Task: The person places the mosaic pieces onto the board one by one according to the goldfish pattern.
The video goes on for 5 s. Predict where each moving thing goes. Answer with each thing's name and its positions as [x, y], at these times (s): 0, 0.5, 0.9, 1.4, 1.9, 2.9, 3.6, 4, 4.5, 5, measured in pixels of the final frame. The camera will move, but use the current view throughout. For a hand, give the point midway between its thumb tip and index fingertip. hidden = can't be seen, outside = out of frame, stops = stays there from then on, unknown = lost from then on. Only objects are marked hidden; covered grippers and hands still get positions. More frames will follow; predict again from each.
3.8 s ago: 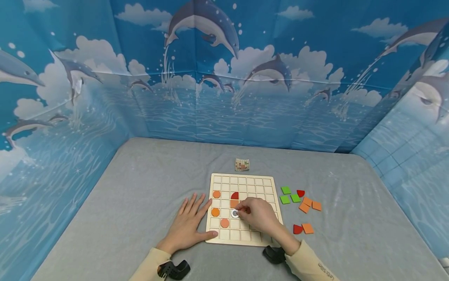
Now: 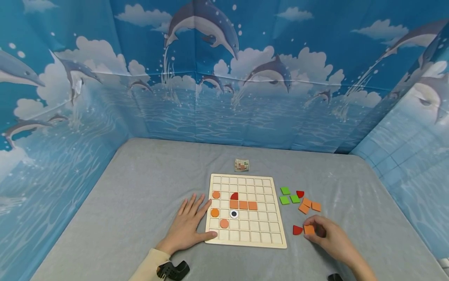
orange square tile: [309, 230] [309, 224] [295, 220] [268, 214] [250, 214] [244, 214] stops
right hand: [310, 232] [311, 225] [299, 221] [274, 217] [258, 215] [253, 213] [254, 214] [260, 212] [282, 206] [303, 208]

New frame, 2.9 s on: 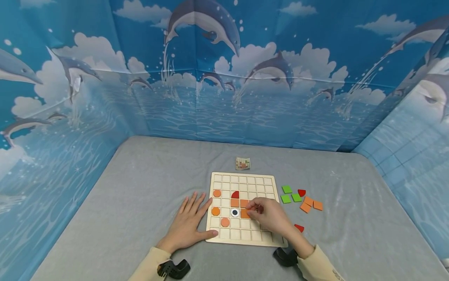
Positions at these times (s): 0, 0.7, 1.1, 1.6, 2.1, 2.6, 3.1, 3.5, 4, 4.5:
right hand: [254, 212] [255, 213] [261, 211] [283, 206] [305, 207] [313, 210] stops

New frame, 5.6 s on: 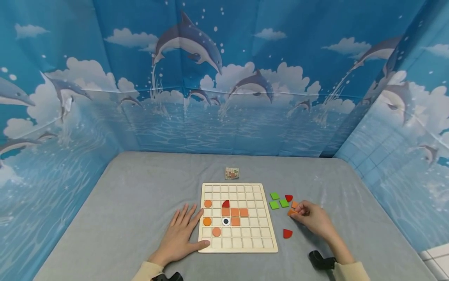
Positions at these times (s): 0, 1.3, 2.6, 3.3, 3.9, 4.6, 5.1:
orange square tile: [293, 212] [246, 220] stops
right hand: [301, 215] [254, 219] [253, 221] [280, 213] [289, 229] [290, 234] [295, 237]

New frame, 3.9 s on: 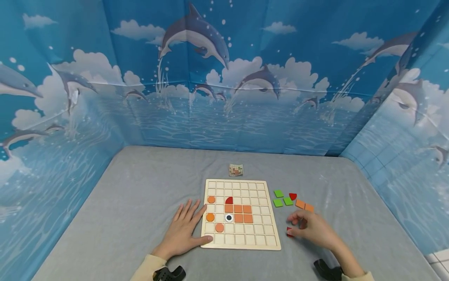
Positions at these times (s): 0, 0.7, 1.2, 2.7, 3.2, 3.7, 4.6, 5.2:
red quarter-circle tile: [290, 232] [292, 231] [293, 233] [254, 225] [232, 225] stops
right hand: [293, 227] [295, 233] [299, 235] [261, 229] [240, 227] stops

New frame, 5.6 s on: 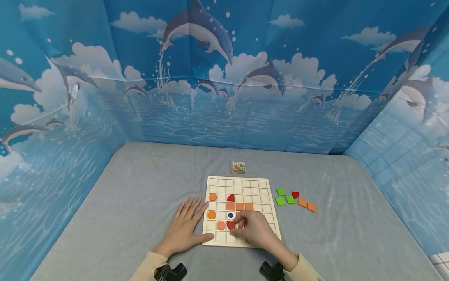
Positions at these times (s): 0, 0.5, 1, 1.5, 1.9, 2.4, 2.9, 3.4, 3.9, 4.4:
right hand: [240, 229] [240, 228] [240, 227] [241, 227] [249, 225] [284, 207] [310, 199] [319, 206] [321, 210] [322, 211]

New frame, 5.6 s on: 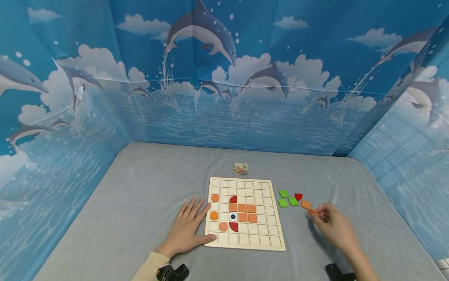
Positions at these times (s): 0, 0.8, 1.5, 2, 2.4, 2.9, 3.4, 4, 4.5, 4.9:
orange square tile: [313, 212] [277, 217] [250, 226] [246, 228] stops
right hand: [320, 215] [283, 219] [259, 227] [254, 229] [253, 228] [253, 225] [254, 227] [260, 225] [287, 207] [299, 200]

